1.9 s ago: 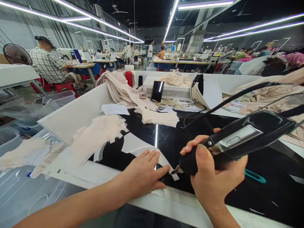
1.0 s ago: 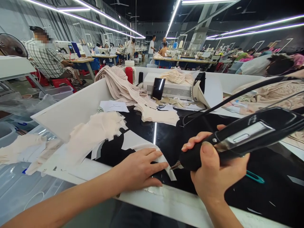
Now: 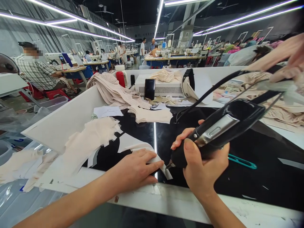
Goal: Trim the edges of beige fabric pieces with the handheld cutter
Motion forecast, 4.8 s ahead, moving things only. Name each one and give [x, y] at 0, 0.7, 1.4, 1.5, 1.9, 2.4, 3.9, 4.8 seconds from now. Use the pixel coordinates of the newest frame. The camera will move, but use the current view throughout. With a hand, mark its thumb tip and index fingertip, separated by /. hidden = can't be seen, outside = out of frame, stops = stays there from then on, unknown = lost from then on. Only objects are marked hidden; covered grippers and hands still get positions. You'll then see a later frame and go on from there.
black handheld electric cutter: [216, 132] [209, 123] [198, 117] [198, 117] [193, 113] [189, 115] [220, 132] [214, 134]
beige fabric piece: [138, 146] [141, 148] [140, 147] [140, 147] [140, 147] [139, 147] [145, 158] [139, 154]
left hand: [157, 182]/[161, 164] [164, 190]/[165, 168] [165, 190]/[166, 168] [165, 190]/[167, 168] [164, 191]/[166, 169] [162, 190]/[166, 168] [145, 162]/[145, 170] [155, 175]/[161, 173]
right hand: [179, 135]/[197, 133] [179, 125]/[197, 119] [173, 121]/[189, 116] [173, 121]/[188, 115] [170, 118]/[185, 112] [167, 117]/[179, 114] [186, 140]/[197, 124] [181, 141]/[192, 130]

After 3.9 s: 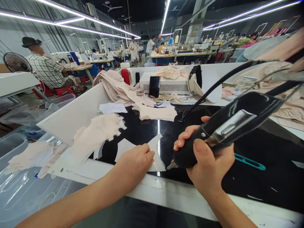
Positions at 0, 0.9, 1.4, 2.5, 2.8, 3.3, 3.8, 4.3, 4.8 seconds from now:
black handheld electric cutter: [226, 129] [220, 130] [220, 130] [202, 123] [201, 119] [207, 132] [217, 127] [210, 131] [207, 131]
beige fabric piece: [148, 154] [142, 150] [143, 150] [145, 151] [145, 151] [153, 166] [156, 176] [156, 177] [158, 178]
left hand: [148, 158]/[148, 165] [157, 170]/[164, 169] [156, 171]/[163, 170] [161, 172]/[167, 171] [160, 172]/[167, 170] [166, 193]/[170, 179] [156, 170]/[160, 170] [157, 172]/[161, 169] [157, 172]/[164, 171]
right hand: [190, 135]/[202, 120] [184, 137]/[196, 126] [185, 136]/[199, 123] [180, 123]/[197, 112] [177, 121]/[194, 112] [181, 134]/[199, 119] [181, 133]/[198, 122] [180, 134]/[199, 121] [182, 131]/[201, 118]

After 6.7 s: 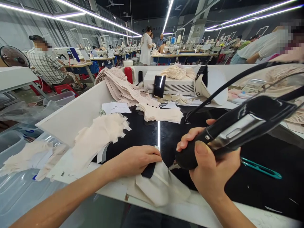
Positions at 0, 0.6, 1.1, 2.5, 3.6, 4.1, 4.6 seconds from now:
black handheld electric cutter: [233, 132] [224, 130] [216, 126] [242, 113] [284, 103] stops
beige fabric piece: [161, 182] [163, 184] [162, 183] [163, 182] [163, 144] [160, 130] [161, 112]
left hand: [148, 159]/[162, 163] [143, 162]/[162, 168] [144, 163]/[163, 169] [154, 159]/[163, 161] [153, 125]/[152, 120] [148, 117]/[143, 115] [148, 108]/[149, 109]
right hand: [192, 137]/[208, 126] [190, 136]/[201, 129] [184, 131]/[195, 128] [203, 124]/[218, 119] [158, 133]/[162, 135] [156, 129]/[159, 130] [168, 108]/[170, 107]

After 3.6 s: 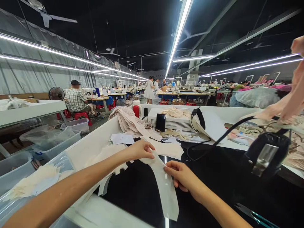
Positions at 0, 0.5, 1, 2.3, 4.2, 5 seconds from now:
beige fabric piece: [162, 181] [159, 164] [163, 147] stops
beige fabric piece: hidden hidden hidden [111, 164] [138, 195] [146, 199]
left hand: [156, 159]/[155, 153] [151, 150]/[146, 147] [152, 141]/[153, 142] [109, 152]/[109, 155] [151, 176]/[143, 178] [156, 177]/[155, 180]
right hand: [161, 168]/[164, 172] [158, 164]/[162, 165] [171, 143]/[173, 142] [167, 173]/[161, 173] unknown

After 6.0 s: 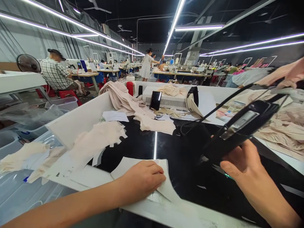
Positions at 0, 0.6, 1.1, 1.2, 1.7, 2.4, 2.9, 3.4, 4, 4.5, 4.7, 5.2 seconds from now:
black handheld electric cutter: hidden [209, 121] [200, 121] [198, 121] [200, 121] [196, 122] [196, 123] [197, 123] [196, 124] [192, 123] stops
beige fabric piece: [145, 176] [143, 176] [141, 177] [141, 176] [141, 176] [139, 177] stops
left hand: [162, 181]/[164, 182] [161, 177]/[167, 178] [164, 179]/[169, 176] stops

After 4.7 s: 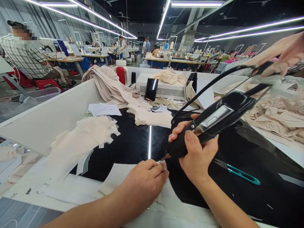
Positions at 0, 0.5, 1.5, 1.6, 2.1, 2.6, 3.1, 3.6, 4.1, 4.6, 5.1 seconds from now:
black handheld electric cutter: [212, 123] [212, 123] [236, 123] [242, 130] [251, 148] [259, 148] [257, 149] [252, 151] [266, 160] [266, 161] [261, 163]
beige fabric piece: [135, 180] [135, 180] [132, 171] [129, 170] [124, 169] stops
left hand: [161, 177]/[167, 174] [161, 177]/[166, 172] [147, 163]/[151, 161] [143, 160]/[148, 158] [164, 181]/[162, 187] [160, 178]/[160, 189] [162, 182]/[162, 190] [163, 182]/[163, 188] [162, 184]/[164, 188] [156, 181]/[158, 184] [152, 179]/[156, 182]
right hand: [182, 129]/[192, 120] [182, 129]/[192, 122] [198, 129]/[210, 120] [203, 134]/[213, 123] [209, 154]/[213, 136] [213, 154]/[218, 137] [212, 154]/[218, 138] [205, 154]/[214, 139] [218, 167]/[222, 146] stops

